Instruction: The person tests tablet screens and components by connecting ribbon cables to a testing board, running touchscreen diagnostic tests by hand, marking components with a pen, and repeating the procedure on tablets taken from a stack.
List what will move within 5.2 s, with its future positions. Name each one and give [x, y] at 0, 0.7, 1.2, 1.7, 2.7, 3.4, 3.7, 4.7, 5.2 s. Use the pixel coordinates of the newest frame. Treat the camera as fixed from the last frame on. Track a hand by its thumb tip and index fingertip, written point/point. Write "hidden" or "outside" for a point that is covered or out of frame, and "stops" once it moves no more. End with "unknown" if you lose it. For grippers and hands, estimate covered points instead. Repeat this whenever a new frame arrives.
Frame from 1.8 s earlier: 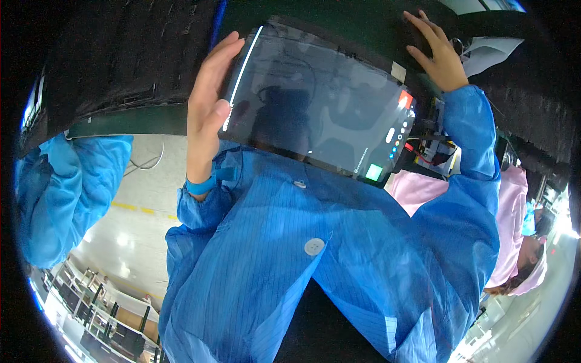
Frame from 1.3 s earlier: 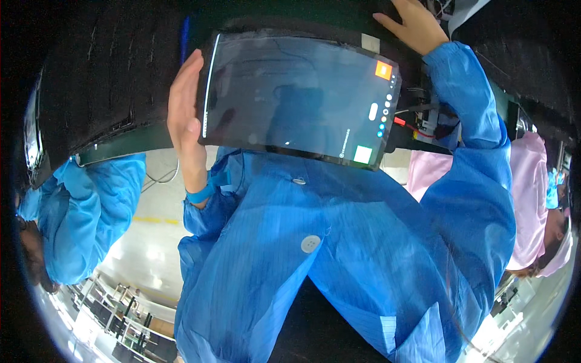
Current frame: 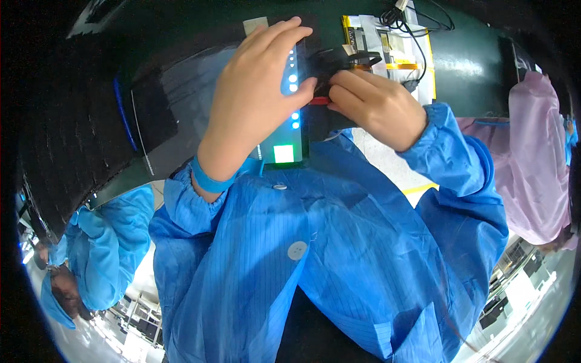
tablet screen assembly: [218, 111] [213, 103] stops
red USB adapter cable: [322, 101] [315, 101] [429, 63] [450, 53] stops
left hand: [308, 78]/[308, 34] [299, 76]/[300, 33] [278, 124]/[271, 51] [284, 170]/[321, 123] [352, 63]/[362, 43] [354, 55]/[355, 58] [355, 50]/[360, 52] [354, 40]/[361, 22] [338, 43]/[349, 26]
right hand: [341, 105]/[340, 94] [342, 105]/[333, 93] [427, 72]/[433, 70] [388, 43]/[379, 34] [395, 45]/[379, 43] [383, 86]/[367, 70] [378, 85]/[365, 70] [383, 86]/[365, 67] [388, 88]/[368, 61]

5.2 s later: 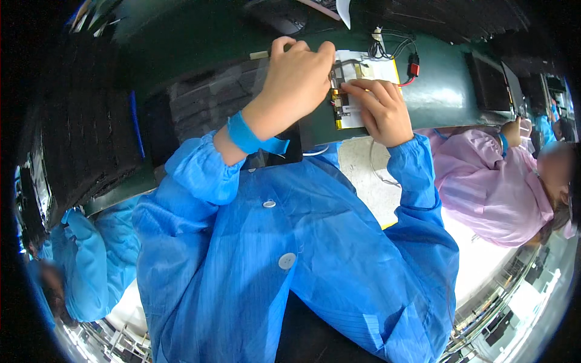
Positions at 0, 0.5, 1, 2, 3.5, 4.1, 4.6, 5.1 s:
tablet screen assembly: [220, 111] [220, 111] [192, 127] [224, 113] [229, 118] stops
blue marker pen: [137, 124] [137, 124] [137, 124] [137, 124] [164, 121] [296, 237] [342, 162] [348, 172]
blue pen cap: hidden hidden hidden hidden [154, 160] [247, 237] [135, 166] [138, 163]
left hand: [323, 72]/[331, 57] [212, 137]/[216, 104] [187, 168]/[189, 150] [226, 47]/[244, 38] [160, 171]/[145, 163] [243, 247]/[221, 220] [126, 169]/[146, 163] [133, 164]/[148, 159]
right hand: [366, 109]/[347, 86] [340, 146]/[316, 126] [292, 188]/[268, 146] [288, 112]/[275, 71] [255, 156]/[233, 137] [297, 249]/[286, 247] [324, 141]/[335, 128] [312, 142]/[320, 137]

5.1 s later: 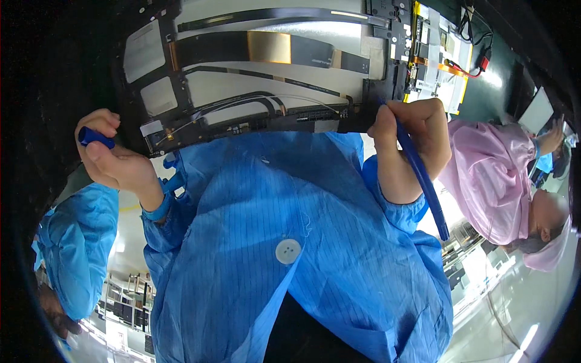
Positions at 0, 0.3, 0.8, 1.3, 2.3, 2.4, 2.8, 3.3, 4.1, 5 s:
tablet screen assembly: [259, 64] [259, 64] [259, 64] [259, 64] [259, 59] [248, 70] hidden hidden hidden hidden
blue marker pen: [418, 168] [415, 171] [410, 177] [413, 200] [400, 167] [420, 172] [438, 155] [482, 92] hidden outside
blue pen cap: [96, 139] [97, 140] [95, 141] [94, 140] [94, 119] [77, 150] hidden hidden [169, 18] [140, 32]
left hand: [89, 147]/[111, 124] [91, 146]/[111, 125] [90, 147]/[109, 125] [90, 145]/[109, 124] [93, 120]/[107, 63] [74, 165]/[84, 90] [73, 304]/[41, 195] unknown
right hand: [377, 111]/[389, 109] [378, 113]/[389, 111] [377, 115]/[389, 114] [402, 162]/[420, 161] [392, 123]/[405, 105] [419, 133]/[433, 104] [444, 118]/[455, 83] [461, 36]/[467, 18] unknown

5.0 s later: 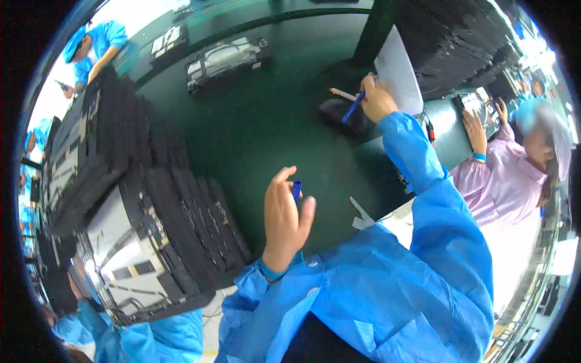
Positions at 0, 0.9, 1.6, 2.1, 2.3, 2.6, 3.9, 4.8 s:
tablet screen assembly: [127, 254] [127, 254] [127, 254] [127, 254] [127, 254] [127, 254] [132, 305] [330, 202]
blue marker pen: [357, 103] [398, 170] [355, 186] [276, 88] [294, 58] [256, 160] hidden [221, 154]
blue pen cap: [296, 191] [352, 183] [321, 191] [276, 170] [261, 163] [241, 153] hidden hidden
left hand: [308, 195]/[297, 183] [358, 189]/[354, 174] [332, 195]/[329, 179] [267, 137]/[289, 122] [267, 142]/[283, 126] [256, 150]/[270, 130] outside [328, 231]/[308, 202]
right hand: [360, 97]/[364, 82] [387, 155]/[362, 161] [380, 181]/[374, 173] [324, 95]/[320, 100] [306, 114]/[308, 120] [278, 127]/[278, 124] [178, 105]/[152, 136] [383, 159]/[377, 126]

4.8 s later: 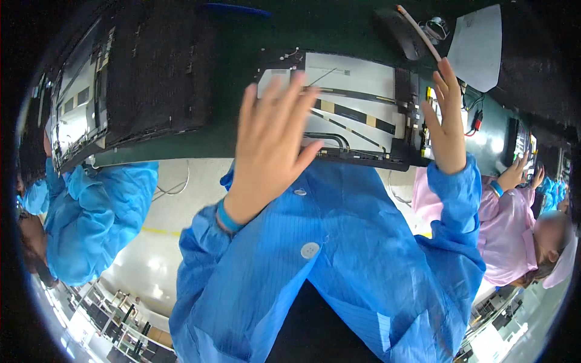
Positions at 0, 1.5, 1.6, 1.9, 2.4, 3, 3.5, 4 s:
tablet screen assembly: [336, 107] [335, 108] [335, 107] [337, 105] [323, 67] [360, 115] [338, 115] [337, 104]
left hand: [314, 141]/[308, 91] [243, 55]/[250, 47] [236, 55]/[245, 45] [250, 58]/[256, 44] [96, 61]/[107, 17] [277, 223]/[292, 228] [289, 166]/[309, 109] [433, 134]/[435, 127]
right hand: [423, 103]/[438, 65] [425, 120]/[423, 103] [425, 119]/[422, 103] [447, 167]/[442, 147] [447, 182]/[426, 142] [455, 112]/[443, 89] [434, 127]/[438, 117] [444, 144]/[450, 140]

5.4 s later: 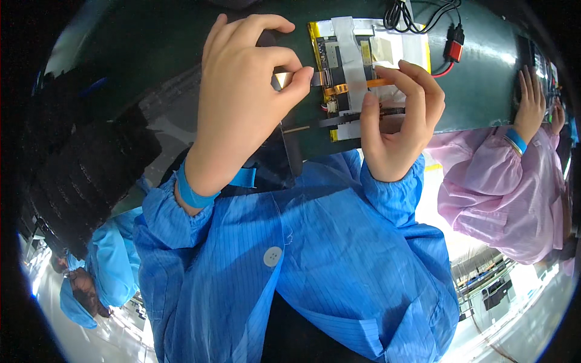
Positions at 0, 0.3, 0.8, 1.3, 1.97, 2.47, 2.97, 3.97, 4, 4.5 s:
left hand: [304, 69]/[288, 74] [300, 67]/[288, 67] [307, 73]/[286, 78] [301, 71]/[287, 71] [312, 72]/[294, 72] [312, 71]/[295, 68] [358, 142]/[335, 115] [330, 92]/[334, 86] [327, 89]/[331, 84] [320, 91]/[317, 86]
right hand: [369, 97]/[382, 71] [365, 94]/[372, 74] [364, 92]/[369, 79] [367, 94]/[370, 80] [359, 102]/[349, 82] [349, 108]/[339, 83] [430, 124]/[443, 104] [365, 112]/[381, 95] stops

